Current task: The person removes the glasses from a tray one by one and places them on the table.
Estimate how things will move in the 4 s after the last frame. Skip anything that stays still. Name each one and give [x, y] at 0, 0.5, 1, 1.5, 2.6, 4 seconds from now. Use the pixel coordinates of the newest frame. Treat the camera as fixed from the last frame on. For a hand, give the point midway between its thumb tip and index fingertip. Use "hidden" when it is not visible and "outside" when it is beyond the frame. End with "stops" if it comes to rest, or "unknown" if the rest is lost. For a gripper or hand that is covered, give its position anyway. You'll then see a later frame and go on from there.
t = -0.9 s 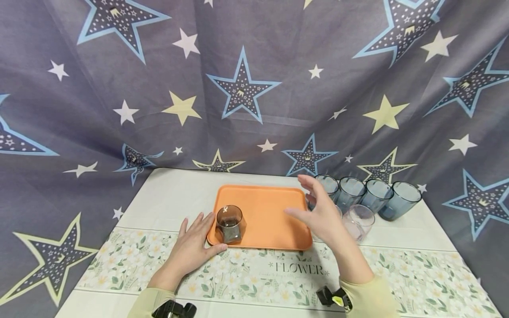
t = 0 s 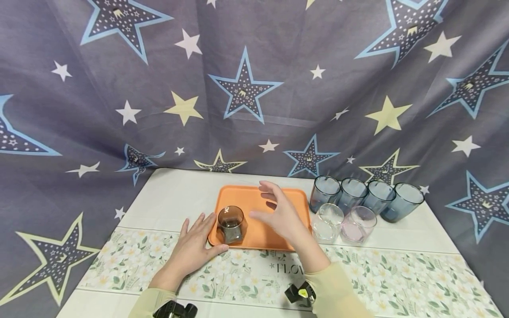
right hand: [249, 196] [240, 204] [233, 211] [230, 215] [227, 220] [227, 221]

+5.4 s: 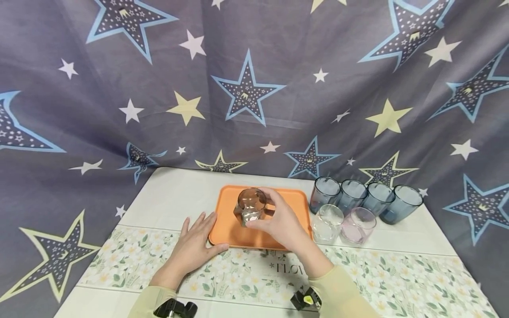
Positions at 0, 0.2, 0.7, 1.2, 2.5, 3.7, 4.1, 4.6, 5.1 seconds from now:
short smoky brown glass: [251, 206] [260, 202] [287, 200] [319, 199] [394, 205] [394, 225] [392, 227] [390, 228] hidden
right hand: [245, 205] [254, 201] [281, 198] [314, 197] [391, 202] [392, 220] [389, 221] [386, 222] unknown

